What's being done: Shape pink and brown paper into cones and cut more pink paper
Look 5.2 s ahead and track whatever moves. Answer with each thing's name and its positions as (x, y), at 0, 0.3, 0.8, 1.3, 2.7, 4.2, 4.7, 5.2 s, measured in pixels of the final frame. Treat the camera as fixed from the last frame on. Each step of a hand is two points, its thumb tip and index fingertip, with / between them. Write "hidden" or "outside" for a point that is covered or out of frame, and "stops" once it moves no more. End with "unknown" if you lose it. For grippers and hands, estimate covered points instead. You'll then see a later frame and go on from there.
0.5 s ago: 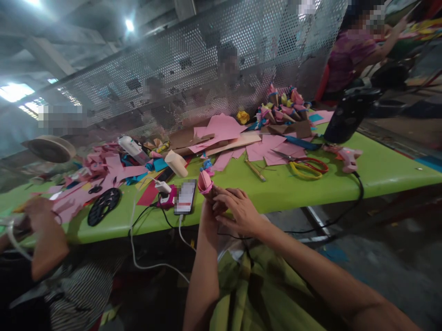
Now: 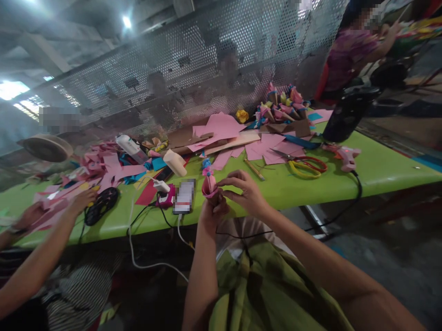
pink and brown paper cone with blue tip: (210, 188) (210, 190) (210, 190) (212, 192) (217, 192) (236, 175) stops
left hand: (216, 187)/(219, 201) (214, 184)/(221, 200) (220, 187)/(221, 200) (221, 189)/(220, 203) (217, 188)/(222, 196) (233, 184)/(235, 184) (228, 182)/(234, 186) (225, 183)/(232, 186)
right hand: (222, 189)/(217, 187) (216, 195)/(215, 193) (215, 198)/(214, 194) (225, 188)/(221, 187) (229, 200)/(221, 184) (234, 191)/(237, 184) stops

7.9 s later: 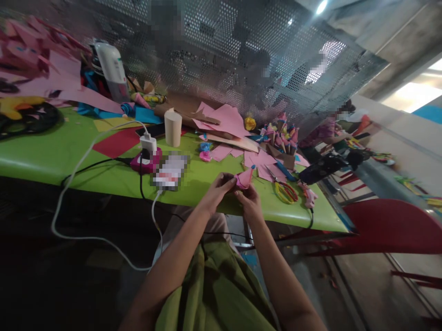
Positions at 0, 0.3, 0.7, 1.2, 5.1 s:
pink and brown paper cone with blue tip: (243, 180) (243, 180) (242, 180) (244, 180) (235, 163)
right hand: (232, 192)/(236, 181) (232, 192)/(236, 181) (232, 193)/(235, 179) (232, 191)/(237, 180) (223, 195)/(224, 182)

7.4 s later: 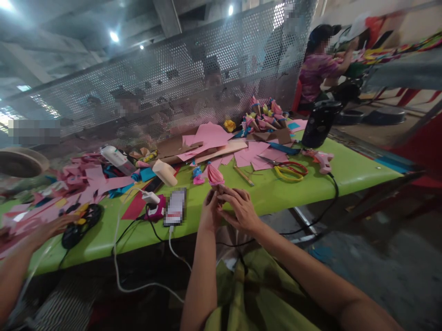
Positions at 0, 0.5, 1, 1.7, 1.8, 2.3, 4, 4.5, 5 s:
pink and brown paper cone with blue tip: (215, 177) (216, 178) (214, 180) (213, 185) (214, 183) (224, 181) (249, 103) (255, 103) (250, 122)
right hand: (221, 210)/(215, 198) (220, 211)/(214, 200) (225, 208)/(219, 200) (231, 196)/(229, 192) (228, 198)/(226, 194) (226, 199)/(223, 197) unknown

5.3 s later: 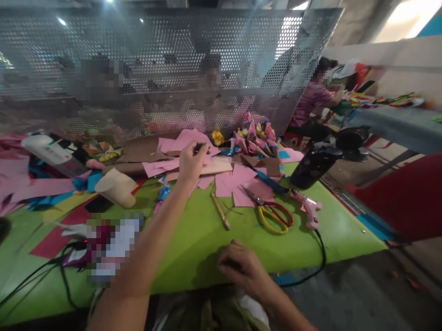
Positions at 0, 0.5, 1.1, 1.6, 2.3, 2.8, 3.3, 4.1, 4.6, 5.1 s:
fan-shaped brown paper piece: hidden hidden hidden hidden hidden (187, 183) (187, 184) (204, 186) stops
left hand: (207, 144)/(207, 150) (185, 178)/(187, 182) (198, 199)/(201, 189) (168, 198)/(168, 192) (179, 192)/(180, 186) (184, 196)/(184, 190) (184, 194)/(184, 193) (194, 199)/(194, 192) (201, 198)/(202, 193) (199, 192)/(195, 175)
right hand: (217, 267)/(219, 273) (211, 198)/(209, 200) (222, 187)/(221, 189) (221, 187)/(220, 189) (222, 187)/(219, 190) (221, 189)/(218, 190) (217, 192)/(214, 193) (227, 187)/(223, 185) (225, 189)/(222, 180) (222, 189)/(217, 181)

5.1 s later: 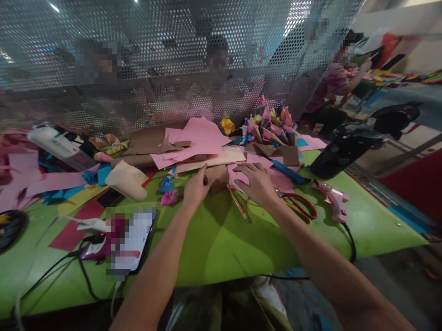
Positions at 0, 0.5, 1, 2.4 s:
fan-shaped brown paper piece: (217, 177) (219, 166) (196, 160) (178, 153)
left hand: (211, 184)/(206, 165) (223, 181)/(218, 174) (193, 166)/(194, 167) (174, 158)/(179, 162)
right hand: (237, 180)/(231, 171) (227, 182)/(228, 174) (232, 181)/(229, 185) (217, 260)/(202, 235)

